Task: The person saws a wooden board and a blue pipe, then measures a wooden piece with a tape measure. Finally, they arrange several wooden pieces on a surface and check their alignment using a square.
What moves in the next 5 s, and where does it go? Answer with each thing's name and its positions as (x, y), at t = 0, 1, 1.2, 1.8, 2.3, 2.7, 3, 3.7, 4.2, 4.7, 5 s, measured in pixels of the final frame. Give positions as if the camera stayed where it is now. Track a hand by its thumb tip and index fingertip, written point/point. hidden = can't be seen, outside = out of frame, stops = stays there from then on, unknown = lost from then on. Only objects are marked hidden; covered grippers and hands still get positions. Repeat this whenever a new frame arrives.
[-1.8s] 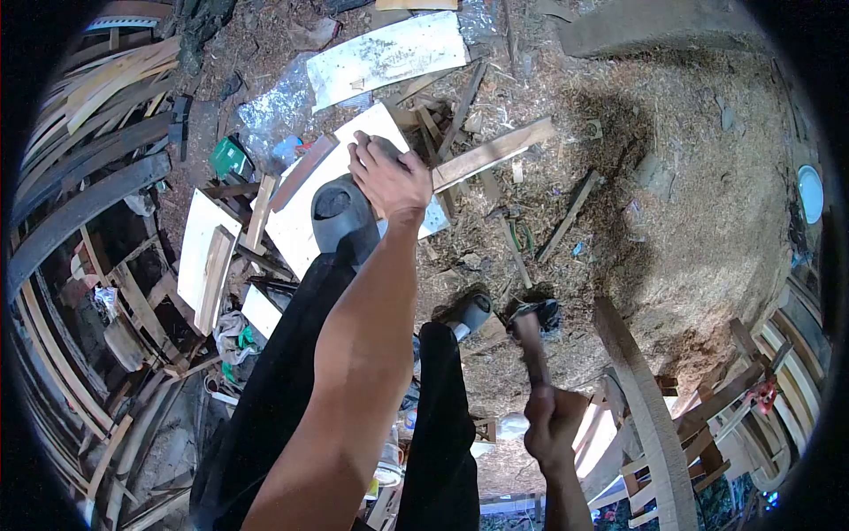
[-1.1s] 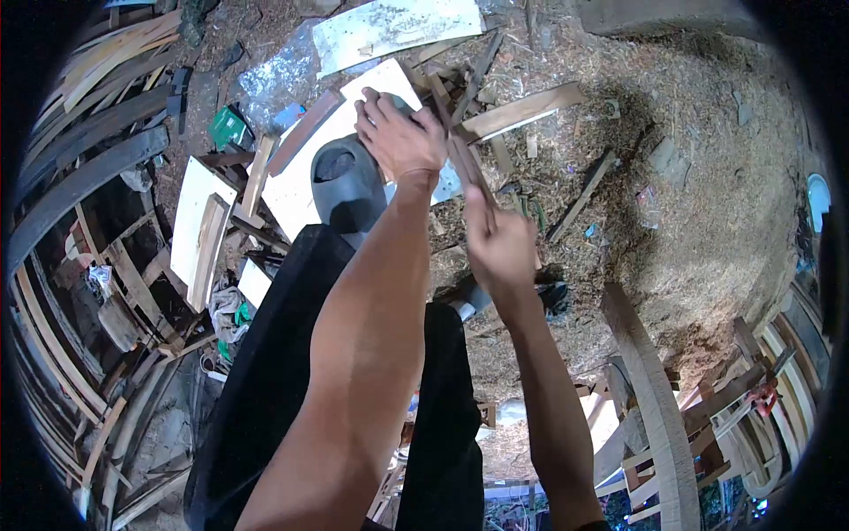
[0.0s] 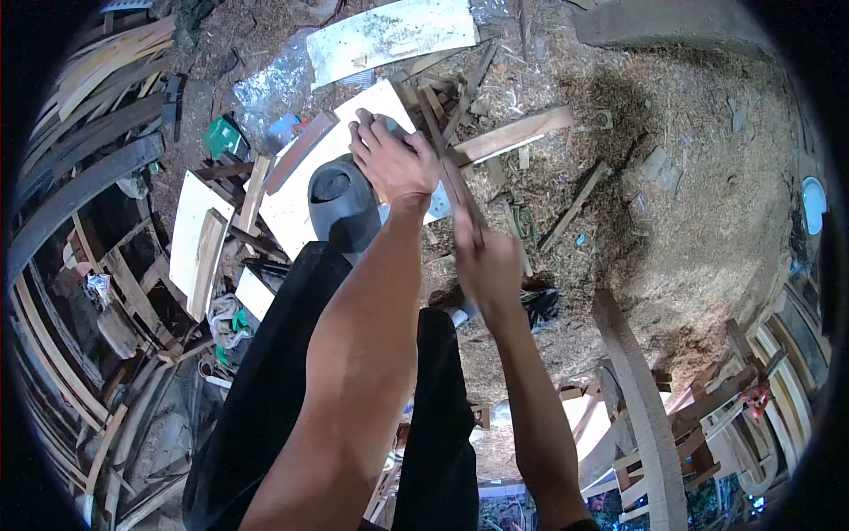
hand saw with wooden handle: (447, 173) (471, 225) (454, 182) (450, 186) (434, 145) (453, 184) (472, 234) (481, 247) (485, 258) (475, 231) (440, 149)
right hand: (458, 220)/(462, 212) (484, 289)/(487, 290) (479, 248)/(482, 275) (470, 255)/(472, 254) (450, 185)/(457, 211) (467, 237)/(470, 227) (503, 316)/(495, 288) (505, 334)/(502, 319) (509, 348)/(511, 316) (502, 309)/(498, 296) (456, 197)/(459, 211)

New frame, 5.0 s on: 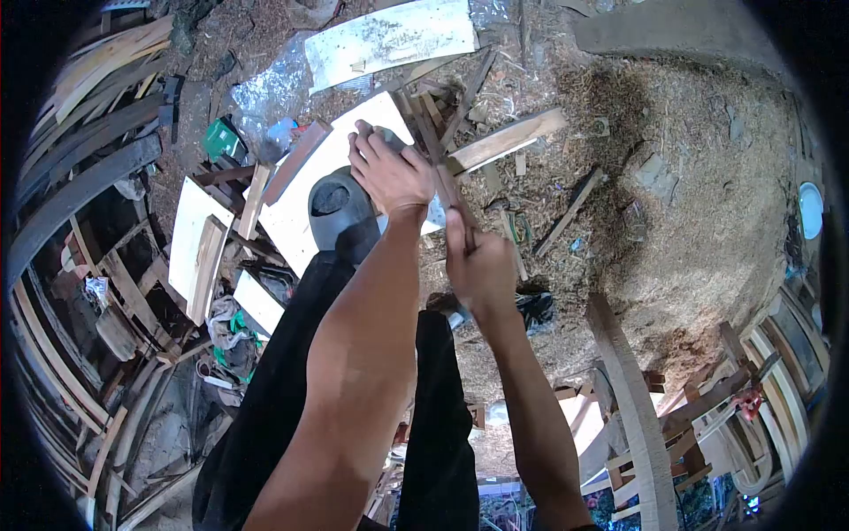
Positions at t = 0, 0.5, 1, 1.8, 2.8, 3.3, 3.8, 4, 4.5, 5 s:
hand saw with wooden handle: (439, 167) (452, 204) (470, 244) (441, 178) (434, 154) (446, 187) (445, 187) (448, 184) (524, 260) (508, 284)
long wooden strip with one blue side: (478, 154) (474, 154) (477, 160) (478, 160) (480, 158) (475, 154) (478, 149) (470, 152) (460, 164) (449, 165)
left hand: (406, 151)/(376, 132) (406, 152)/(379, 132) (408, 152)/(379, 132) (411, 152)/(383, 130) (409, 155)/(379, 131) (408, 150)/(379, 130) (409, 158)/(380, 135) (404, 152)/(376, 131) (448, 185)/(428, 161) (429, 189)/(415, 173)
right hand: (454, 215)/(457, 227) (465, 267)/(469, 284) (487, 319)/(490, 287) (453, 234)/(458, 257) (442, 193)/(450, 215) (454, 244)/(460, 251) (456, 240)/(453, 260) (472, 240)/(475, 266) (539, 311)/(529, 340) (521, 339)/(514, 353)

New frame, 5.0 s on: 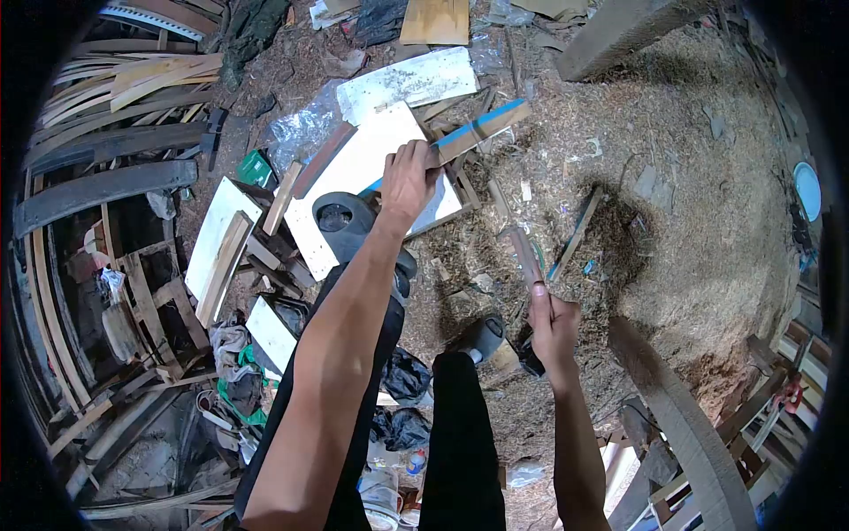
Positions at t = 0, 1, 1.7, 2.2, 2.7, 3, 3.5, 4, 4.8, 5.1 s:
hand saw with wooden handle: (515, 231) (477, 201) (455, 185) (461, 182) (460, 188) (457, 191) (446, 168) stops
left hand: (438, 168)/(427, 151) (404, 137)/(401, 145) (405, 137)/(404, 143) (421, 149)/(422, 151) (431, 158)/(426, 164) (431, 159)/(423, 167) (434, 156)/(423, 166) (425, 154)/(425, 163) (432, 176)/(423, 158) (430, 176)/(421, 158)
right hand: (537, 286)/(532, 317) (503, 262)/(503, 297) (476, 237)/(484, 268) (492, 227)/(498, 265) (485, 236)/(489, 270) (479, 238)/(491, 276) (472, 212)/(487, 251) (466, 213)/(485, 249) (475, 211)/(489, 255) (476, 210)/(492, 250)

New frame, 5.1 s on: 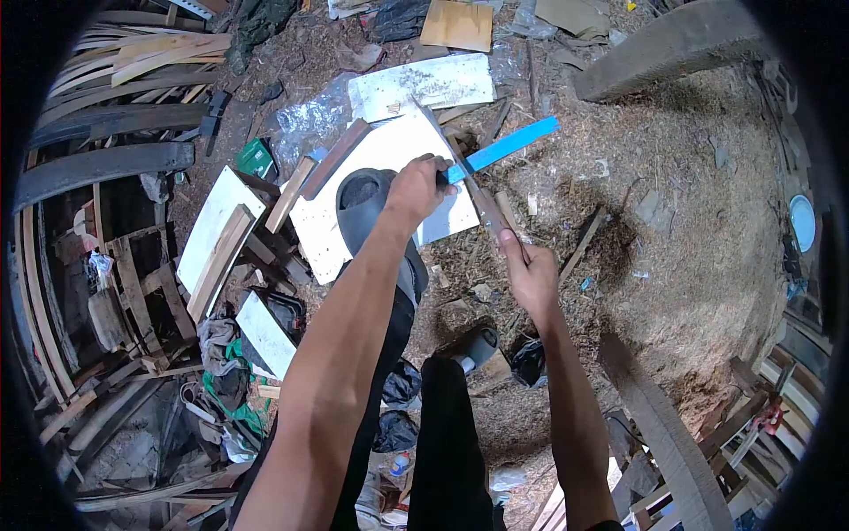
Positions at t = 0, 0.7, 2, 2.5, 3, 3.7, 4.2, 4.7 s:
hand saw with wooden handle: (474, 186) (497, 196) (476, 201) (476, 202) (479, 211) (488, 233) (491, 241) (472, 187)
left hand: (453, 190)/(444, 170) (451, 188)/(446, 171) (459, 174)/(443, 173) stops
right hand: (503, 233)/(512, 273) (521, 250)/(521, 285) (501, 252)/(502, 283) (494, 254)/(501, 289) (495, 262)/(500, 298) (502, 283)/(504, 312) (502, 296)/(506, 324) (485, 241)/(487, 269)

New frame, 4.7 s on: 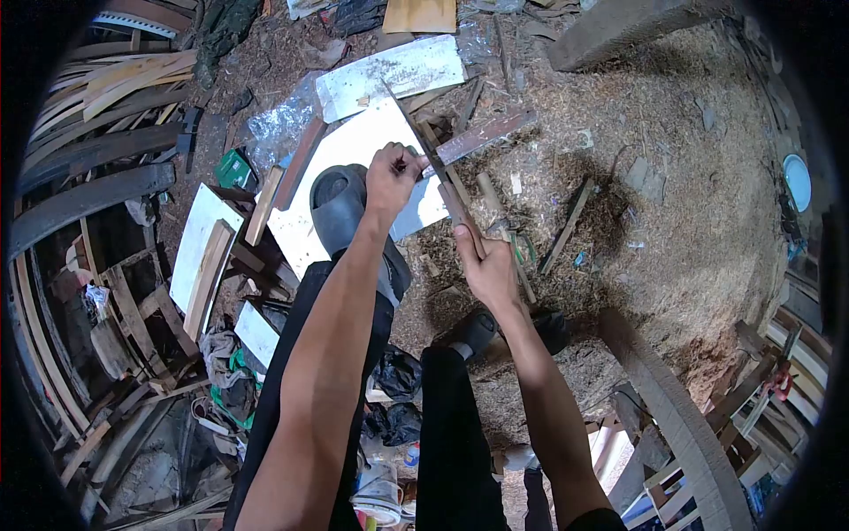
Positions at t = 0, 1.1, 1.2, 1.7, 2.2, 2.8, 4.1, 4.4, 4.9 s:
hand saw with wooden handle: (440, 175) (468, 232) (453, 201) (442, 180) (440, 169) (493, 182) (452, 199) (440, 174) (434, 163)
left hand: (426, 160)/(408, 168) (428, 162)/(410, 170) (426, 163)/(411, 171) (425, 160)/(410, 169) (419, 162)/(405, 171) (405, 136)/(405, 157) (400, 140)/(379, 117) (404, 142)/(380, 119) (404, 146)/(382, 120)
right hand: (458, 230)/(465, 258) (483, 285)/(492, 313) (467, 249)/(476, 273) (458, 228)/(462, 234) (454, 215)/(465, 246) (523, 239)/(525, 277) (474, 252)/(485, 286) (463, 229)/(472, 261) (456, 220)/(464, 252)

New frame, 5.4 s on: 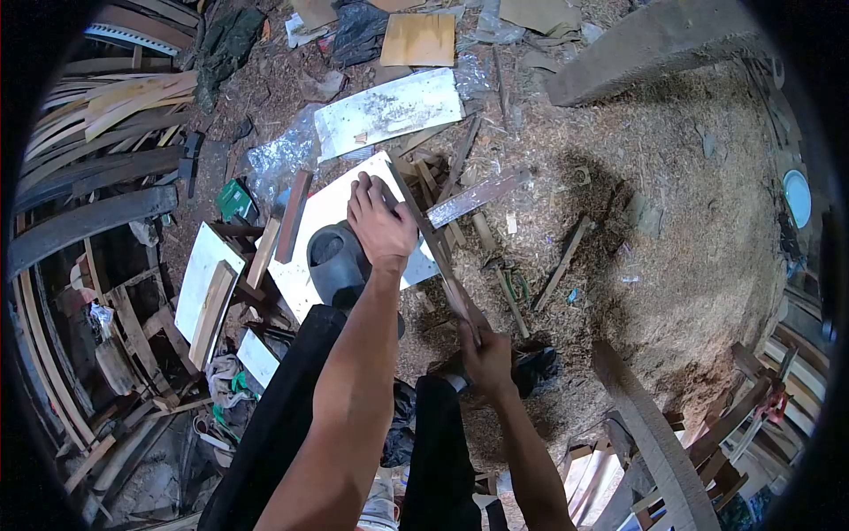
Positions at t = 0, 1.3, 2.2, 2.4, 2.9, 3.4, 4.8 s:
hand saw with wooden handle: (444, 269) (443, 260) (424, 229) (457, 295) (454, 292) (461, 299) (444, 266)
right hand: (459, 325)/(468, 342) (455, 317)/(461, 332) (438, 290)/(446, 312) (469, 343)/(469, 353) (470, 341)/(471, 352) (471, 354)/(476, 359) (458, 322)/(465, 338)

